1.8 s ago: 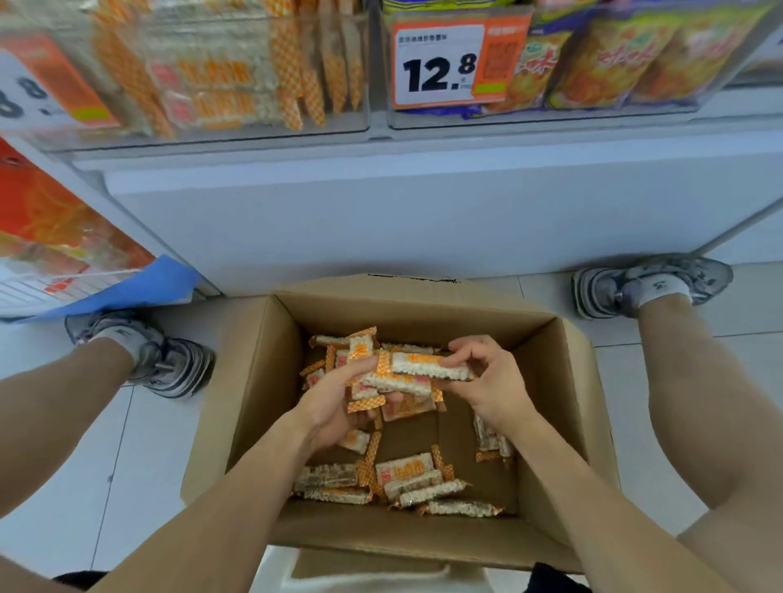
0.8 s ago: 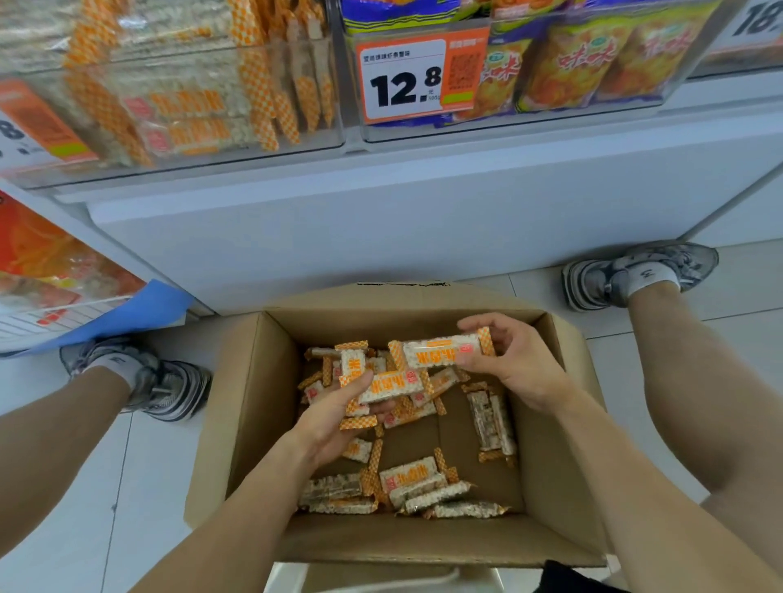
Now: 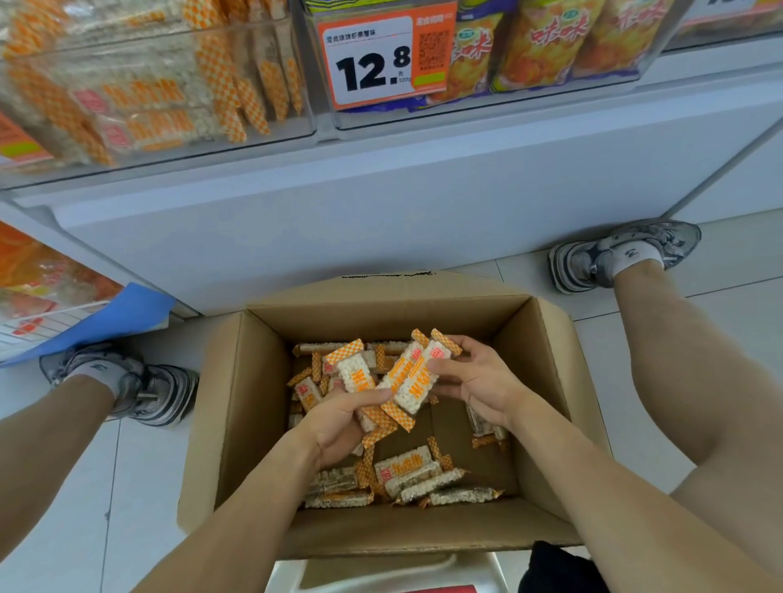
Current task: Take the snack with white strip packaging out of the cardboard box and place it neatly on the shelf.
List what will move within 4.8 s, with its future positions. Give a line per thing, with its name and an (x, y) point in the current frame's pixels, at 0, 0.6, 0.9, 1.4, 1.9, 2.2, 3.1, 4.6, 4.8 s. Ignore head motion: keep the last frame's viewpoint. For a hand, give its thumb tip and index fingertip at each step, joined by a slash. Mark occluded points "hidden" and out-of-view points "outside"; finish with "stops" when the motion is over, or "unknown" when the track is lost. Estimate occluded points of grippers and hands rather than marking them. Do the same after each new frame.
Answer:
white and orange snack bars: (418, 377) (402, 358) (406, 359) (431, 353) (431, 369) (429, 368) (391, 337) outside outside
white and orange snack bar: (361, 385) (373, 389) (378, 391) (383, 391) (401, 403) (401, 387) (381, 348) hidden hidden
left hand: (398, 394)/(399, 382) (412, 388)/(410, 376) (407, 383)/(411, 373) (396, 400)/(400, 385) (393, 412)/(399, 400) (391, 393)/(389, 367) (388, 302)/(381, 330) unknown
right hand: (427, 367)/(430, 347) (416, 374)/(413, 348) (408, 376)/(418, 363) (441, 372)/(439, 348) (445, 385)/(435, 362) (448, 386)/(436, 364) (411, 353)/(408, 325) outside outside

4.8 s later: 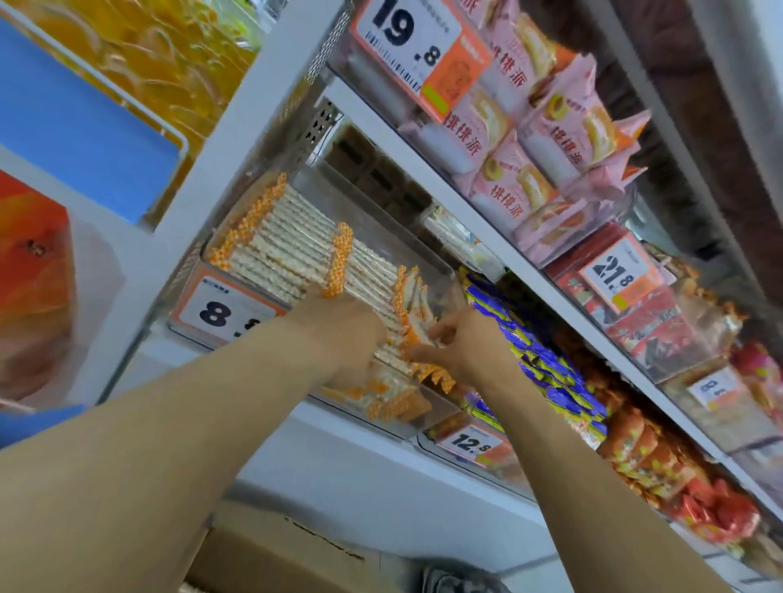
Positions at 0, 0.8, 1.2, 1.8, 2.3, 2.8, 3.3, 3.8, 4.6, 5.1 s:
white and orange snack bars: (426, 342) (440, 355) (440, 355) hidden hidden hidden hidden hidden hidden hidden
white and orange snack bar: hidden hidden outside outside outside outside outside outside (443, 348) (330, 192)
white and orange snack bar: hidden hidden hidden outside outside outside outside outside (440, 330) (335, 183)
right hand: (406, 348)/(430, 338) (476, 385)/(475, 384) outside outside outside outside outside outside (431, 362)/(458, 334) (330, 200)/(353, 190)

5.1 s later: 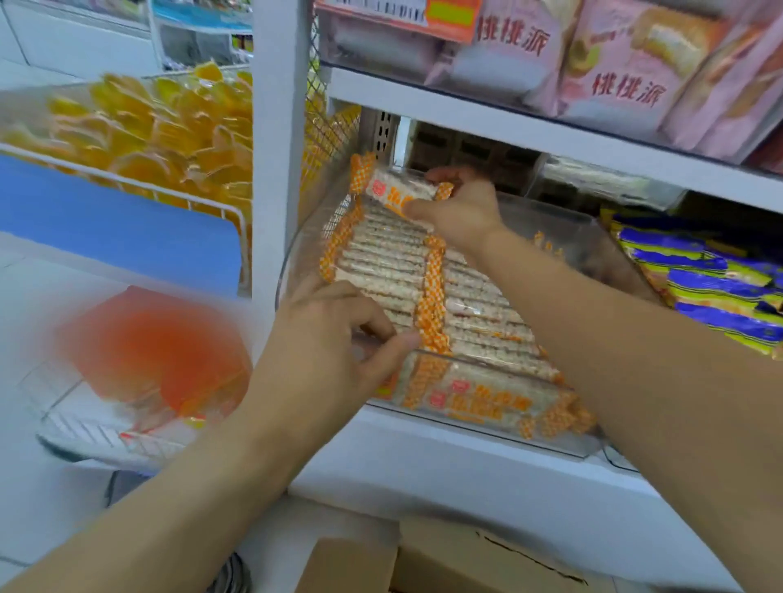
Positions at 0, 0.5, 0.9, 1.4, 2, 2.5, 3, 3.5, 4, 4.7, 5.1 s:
white and orange snack bar: (399, 193) (403, 207) stops
left hand: (425, 331)/(396, 345) (425, 348)/(397, 344) (424, 346)/(393, 345) (426, 348)/(389, 347) (403, 330)/(386, 321) outside outside outside outside outside outside
right hand: (404, 202)/(426, 179) (410, 213)/(442, 182) (424, 211)/(442, 180) (419, 208)/(433, 194) (440, 217)/(449, 217) outside outside outside outside outside outside

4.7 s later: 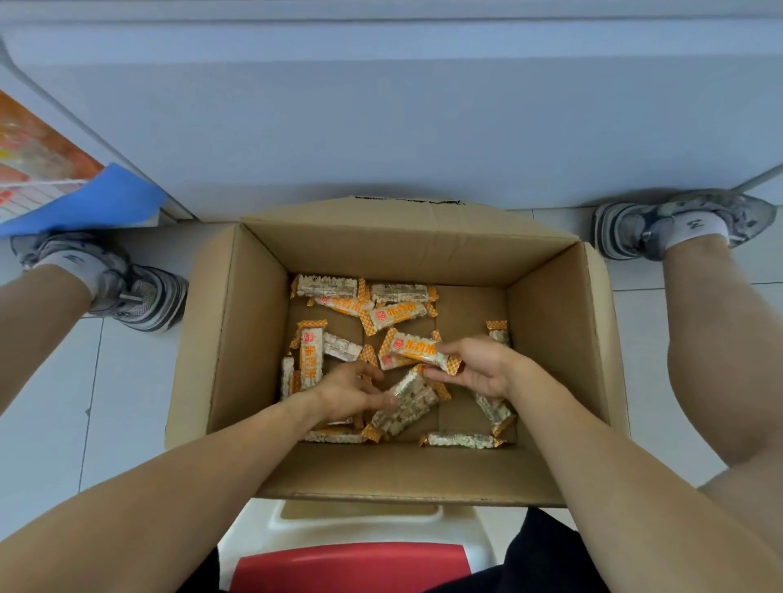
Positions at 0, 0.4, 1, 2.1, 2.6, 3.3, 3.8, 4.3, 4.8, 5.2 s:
white and orange snack bar: (418, 350) (426, 324) (472, 278) (429, 264) (403, 248) outside outside outside outside outside
white and orange snack bar: (399, 394) (383, 375) (395, 316) (400, 278) (397, 249) hidden outside outside outside outside
left hand: (396, 403)/(382, 380) (378, 374)/(380, 372) (401, 339)/(391, 300) (433, 303)/(411, 270) (439, 237)/(411, 244) unknown
right hand: (433, 351)/(428, 357) (440, 321)/(440, 323) (500, 274)/(486, 273) (450, 288)/(450, 281) (431, 279)/(439, 261) unknown

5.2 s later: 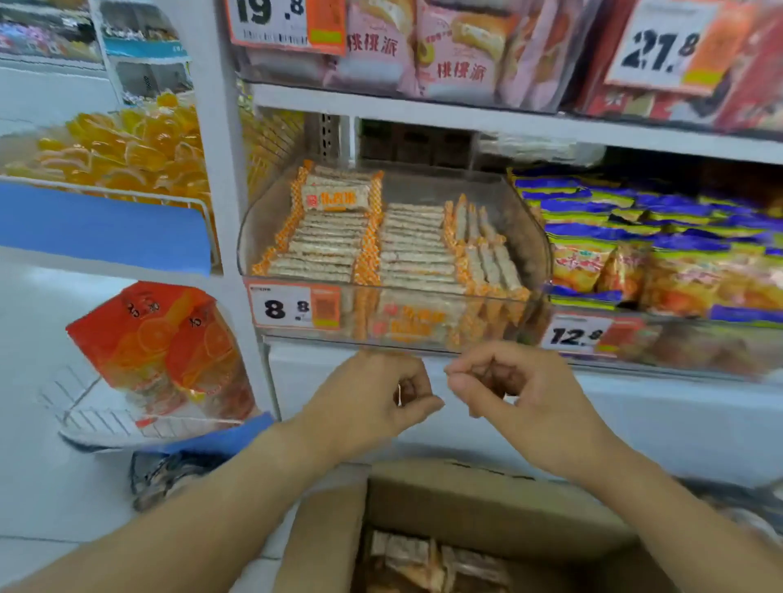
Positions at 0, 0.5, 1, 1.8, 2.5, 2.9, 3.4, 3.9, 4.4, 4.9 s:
white and orange snack bar: hidden outside outside outside outside (760, 447) (549, 340) (515, 331) (508, 318) (463, 247)
white and orange snack bar: hidden outside outside outside (486, 592) (563, 417) (514, 363) (495, 347) (525, 302) (475, 216)
left hand: (443, 399)/(426, 401) outside/(460, 584) outside outside/(428, 588) outside/(446, 492) (552, 434)/(538, 405) (515, 374)/(515, 346) (529, 370)/(509, 337) (515, 318)/(504, 326) (414, 226)/(399, 235)
right hand: (451, 381)/(449, 380) outside outside outside outside/(597, 577) (762, 504)/(718, 460) (564, 376)/(553, 366) (531, 369)/(521, 357) (547, 334)/(547, 301) (507, 257)/(499, 228)

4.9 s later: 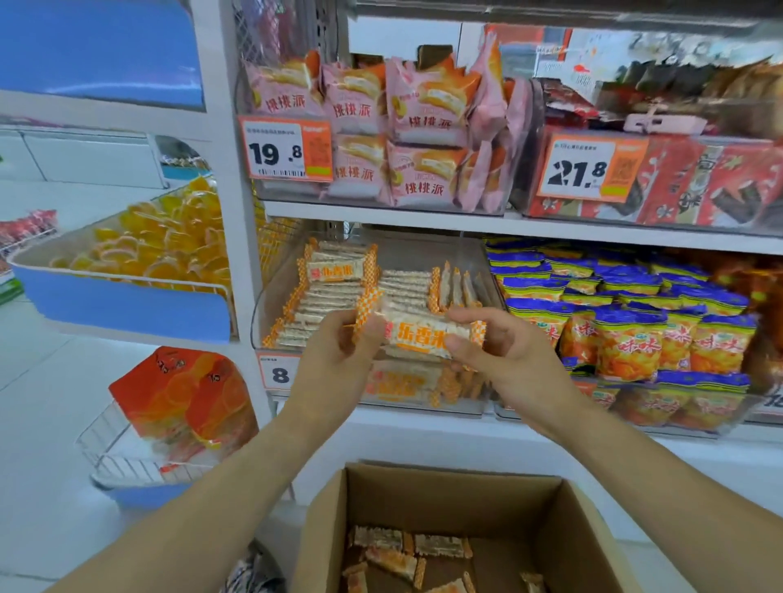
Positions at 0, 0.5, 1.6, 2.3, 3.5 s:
white and orange snack bar: (418, 331) (334, 272) (334, 280) stops
white and orange snack bar: (418, 315) (336, 260) (337, 267) stops
left hand: (380, 316)/(373, 318) (357, 363)/(344, 359) (372, 343)/(357, 338) outside outside
right hand: (451, 341)/(448, 315) (352, 271)/(353, 257) (373, 300)/(371, 295) outside outside

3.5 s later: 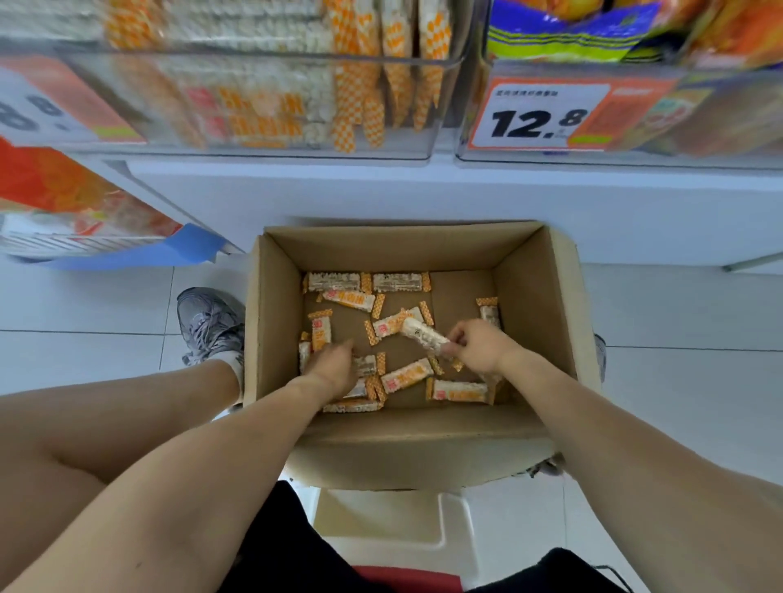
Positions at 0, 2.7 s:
white and orange snack bars: (427, 337) (366, 214)
left hand: (354, 370)/(353, 349) (372, 287)/(394, 202)
right hand: (439, 344)/(446, 345) (422, 204)/(458, 108)

